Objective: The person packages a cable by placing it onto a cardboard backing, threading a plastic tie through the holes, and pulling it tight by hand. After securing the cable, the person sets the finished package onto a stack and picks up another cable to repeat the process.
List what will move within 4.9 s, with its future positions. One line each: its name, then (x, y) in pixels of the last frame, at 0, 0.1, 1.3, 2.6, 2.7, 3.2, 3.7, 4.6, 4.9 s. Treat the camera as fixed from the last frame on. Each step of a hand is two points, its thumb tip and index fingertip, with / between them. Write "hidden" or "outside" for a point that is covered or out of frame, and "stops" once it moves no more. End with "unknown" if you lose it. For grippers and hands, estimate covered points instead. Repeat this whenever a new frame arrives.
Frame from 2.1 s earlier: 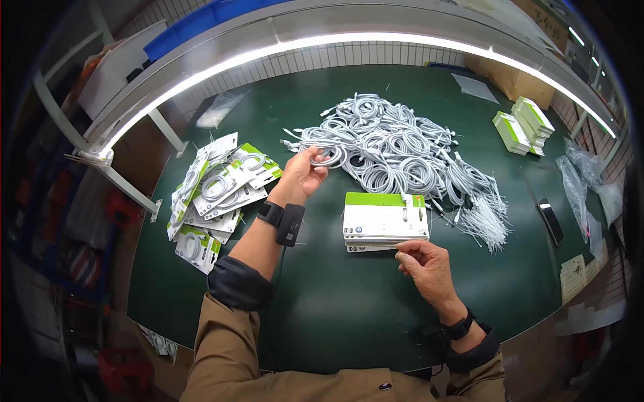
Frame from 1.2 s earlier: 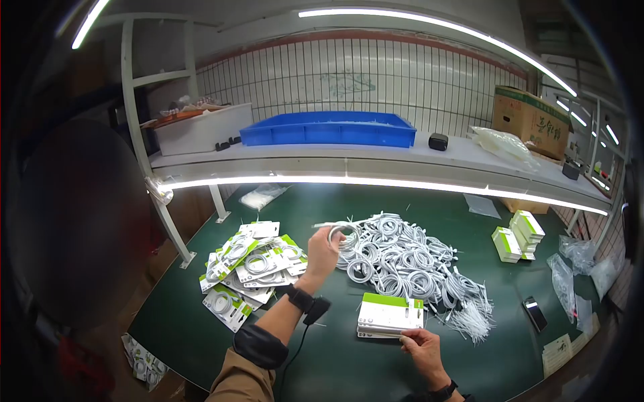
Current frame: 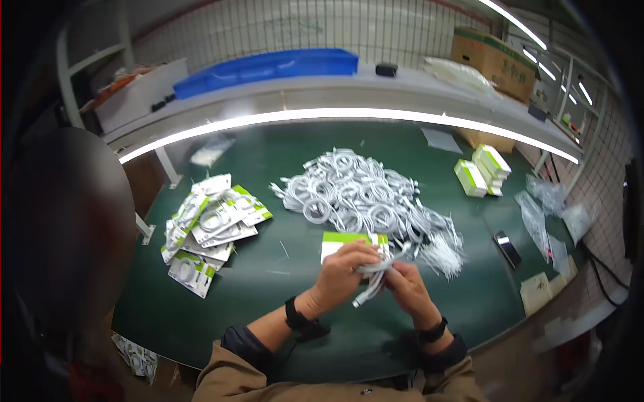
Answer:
coiled white USB cable: (372, 271) (373, 254) (368, 275) (344, 281) (341, 284) (337, 297) (337, 302) (340, 307) (336, 303)
left hand: (369, 267)/(376, 261) (375, 265)/(377, 259) (356, 278)/(354, 279) (327, 263)/(339, 258) (324, 266)/(338, 262) (334, 277)/(343, 279) (333, 296)/(342, 292) (335, 303)/(340, 306) (338, 295)/(342, 293)
right hand: (386, 267)/(375, 277) (385, 262)/(373, 261) (376, 270)/(365, 257) (359, 266)/(342, 276) (357, 268)/(341, 282) (345, 288)/(344, 305) (345, 297)/(339, 304) (341, 303)/(347, 317) (341, 298)/(343, 315)

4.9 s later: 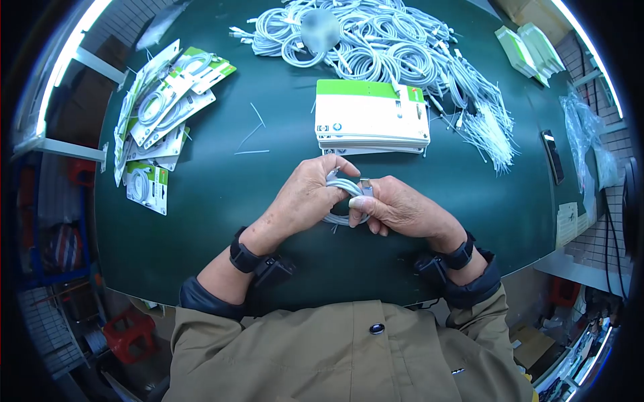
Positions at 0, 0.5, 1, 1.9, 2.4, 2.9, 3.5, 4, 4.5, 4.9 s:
coiled white USB cable: (344, 201) (365, 176) (386, 150) (386, 154) (388, 178) (387, 165) (393, 158) (448, 105) (449, 107) (465, 103)
green and white backing card: (371, 111) (371, 111) (371, 111) (371, 111) (371, 111) (371, 111) (371, 111) (377, 111) (379, 114) (378, 125)
left hand: (347, 185)/(353, 181) (353, 162)/(323, 88) (399, 202)/(423, 150) (389, 197)/(402, 187) (377, 206)/(397, 207) (371, 207)/(386, 202) (372, 211)/(383, 194) (380, 147)/(385, 89) (378, 139)/(382, 94) (341, 126)/(359, 115)
right hand: (354, 196)/(357, 221) (385, 171)/(378, 203) (417, 152)/(390, 155) (400, 223)/(397, 154) (390, 228)/(392, 186) (394, 200)/(401, 176) (403, 197)/(413, 182) (449, 138)/(465, 129) (451, 133)/(462, 122) (469, 137)/(484, 127)

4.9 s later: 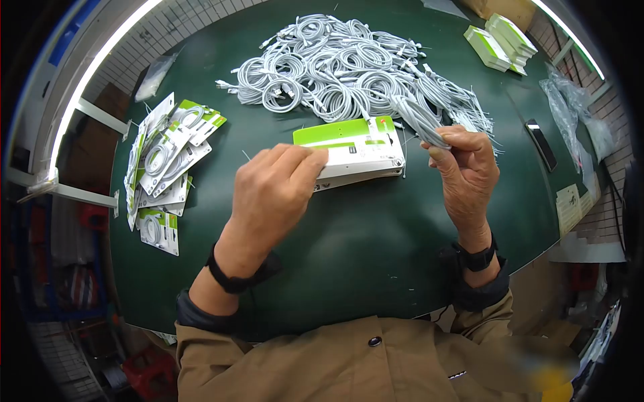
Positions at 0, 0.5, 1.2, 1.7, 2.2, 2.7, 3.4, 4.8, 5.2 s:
coiled white USB cable: (419, 121) (351, 178) (331, 216) (334, 195) (335, 187) (333, 197) (332, 199) (318, 175) (321, 178)
green and white backing card: (344, 159) (341, 210) (317, 245) (329, 205) (327, 199) (327, 203) (328, 205) (327, 178) (332, 182)
left hand: (311, 166)/(323, 154) (340, 218)/(343, 210) (314, 243)/(333, 242) (334, 231)/(342, 215) (331, 215)/(343, 203) (331, 202)/(329, 191) (328, 202)/(330, 189) (311, 180)/(306, 163) (314, 183)/(307, 166)
right hand: (427, 152)/(441, 139) (361, 203)/(366, 192) (352, 243)/(347, 240) (351, 226)/(347, 217) (346, 226)/(345, 214) (347, 237)/(336, 221) (345, 232)/(340, 219) (455, 139)/(460, 128) (463, 128)/(480, 110)

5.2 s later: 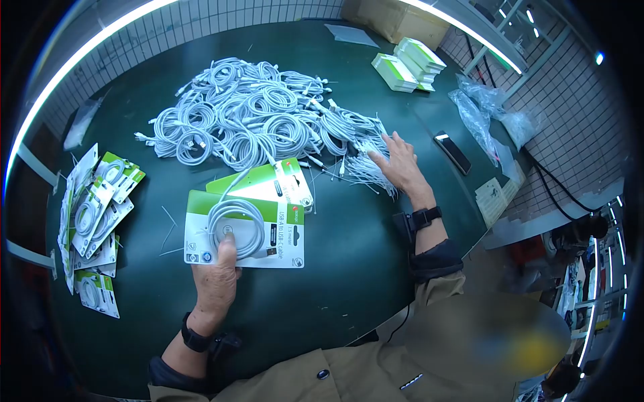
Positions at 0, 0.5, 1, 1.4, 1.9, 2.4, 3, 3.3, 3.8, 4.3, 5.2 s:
coiled white USB cable: (235, 228) (235, 229) (236, 228) (233, 227) (230, 227) (233, 227) (245, 252) (265, 279) (342, 300) (360, 319) (357, 322)
green and white backing card: (245, 230) (245, 230) (245, 229) (243, 231) (240, 230) (242, 231) (244, 252) (259, 269) (297, 308) (308, 313) (313, 329)
white plastic zip tie: hidden hidden hidden hidden (351, 221) (356, 221) (347, 177) (327, 197) (312, 205) (311, 270) (307, 300)
pile of white zip ties: (370, 169) (375, 169) (372, 186) (372, 199) stops
left hand: (229, 234)/(221, 218) (230, 235)/(222, 218) (229, 234)/(222, 216) (227, 234)/(220, 221) (224, 236)/(216, 219) (227, 234)/(218, 218) (239, 265)/(230, 243) (259, 290)/(251, 266) (283, 309)/(289, 292) (293, 330)/(304, 315) (294, 324)/(304, 311)
right hand: (369, 155)/(386, 134) (373, 147)/(377, 129) (376, 178)/(376, 157) (382, 177)/(383, 158) (359, 229)/(362, 223) (360, 222)/(367, 217) (356, 182)/(349, 176) (324, 176)/(311, 170) (303, 218)/(295, 207) (297, 288)/(296, 275) (297, 311)/(294, 304)

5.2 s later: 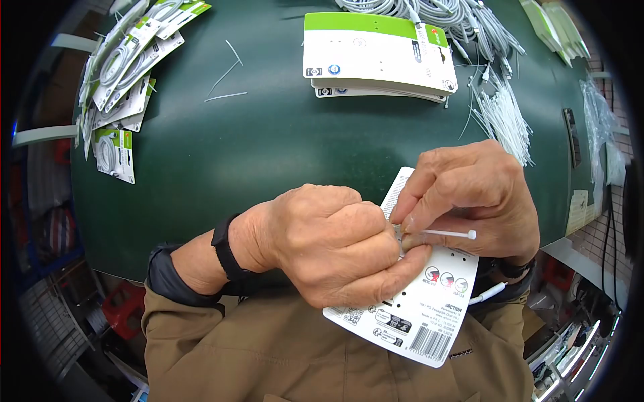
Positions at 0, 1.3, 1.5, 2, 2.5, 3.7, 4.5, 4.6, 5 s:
coiled white USB cable: (481, 296) (399, 37) (402, 38) (399, 38) (398, 37) (423, 44) (421, 46) (420, 46) (424, 59)
green and white backing card: (415, 276) (399, 28) (400, 24) (396, 25) (391, 30) (412, 35) (407, 33) (407, 33) (414, 51)
white plastic zip tie: (435, 232) (385, 112) (387, 119) (388, 157) (402, 140) (406, 165) (417, 179) (417, 178) (453, 85)
left hand: (385, 254)/(419, 247) (382, 39)/(373, 36) (384, 37)/(377, 40) (384, 44)/(376, 44) (382, 47)/(383, 41) (399, 46)/(393, 29) (394, 58)/(368, 16) (395, 57)/(369, 16) (405, 77)/(403, 57)
right hand: (409, 242)/(414, 232) (408, 132)/(406, 108) (398, 153)/(397, 129) (398, 149)/(389, 137) (400, 112)/(400, 103) (400, 136)/(407, 127) (394, 141)/(413, 138) (393, 140)/(411, 136) (429, 95)/(457, 89)

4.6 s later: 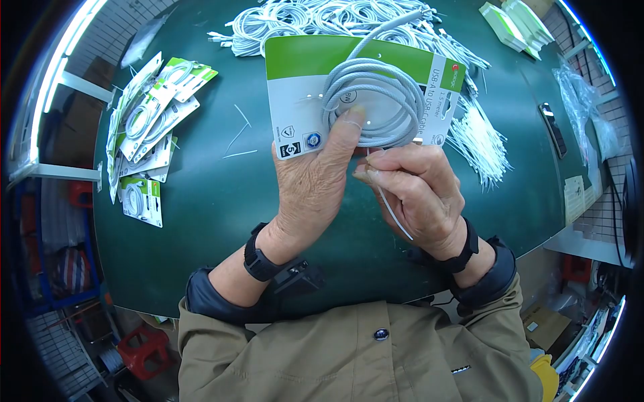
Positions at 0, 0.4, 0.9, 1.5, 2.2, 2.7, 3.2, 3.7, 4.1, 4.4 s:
green and white backing card: (362, 95) (372, 106) (369, 104) (365, 98) (363, 98) (361, 99) (364, 100) stops
white plastic zip tie: (385, 199) (399, 126) (396, 105) (377, 167) (376, 170) (374, 170) (372, 171) (370, 169) (373, 167) (376, 161)
left hand: (355, 117)/(337, 86) (367, 128)/(366, 111) (365, 121)/(368, 111) (363, 125)/(356, 103) (363, 125)/(355, 101) (361, 120)/(360, 106) (361, 124)/(353, 102) (359, 120)/(359, 110) (361, 120)/(363, 114) (368, 126)/(368, 118)
right hand: (366, 175)/(373, 170) (384, 138)/(402, 128) (391, 140)/(379, 119) (390, 171)/(380, 163) (386, 166)/(379, 161) (385, 166)/(378, 161) (385, 168)/(377, 164) (383, 167)/(374, 164) (386, 156)/(382, 150) (387, 144)/(386, 138)

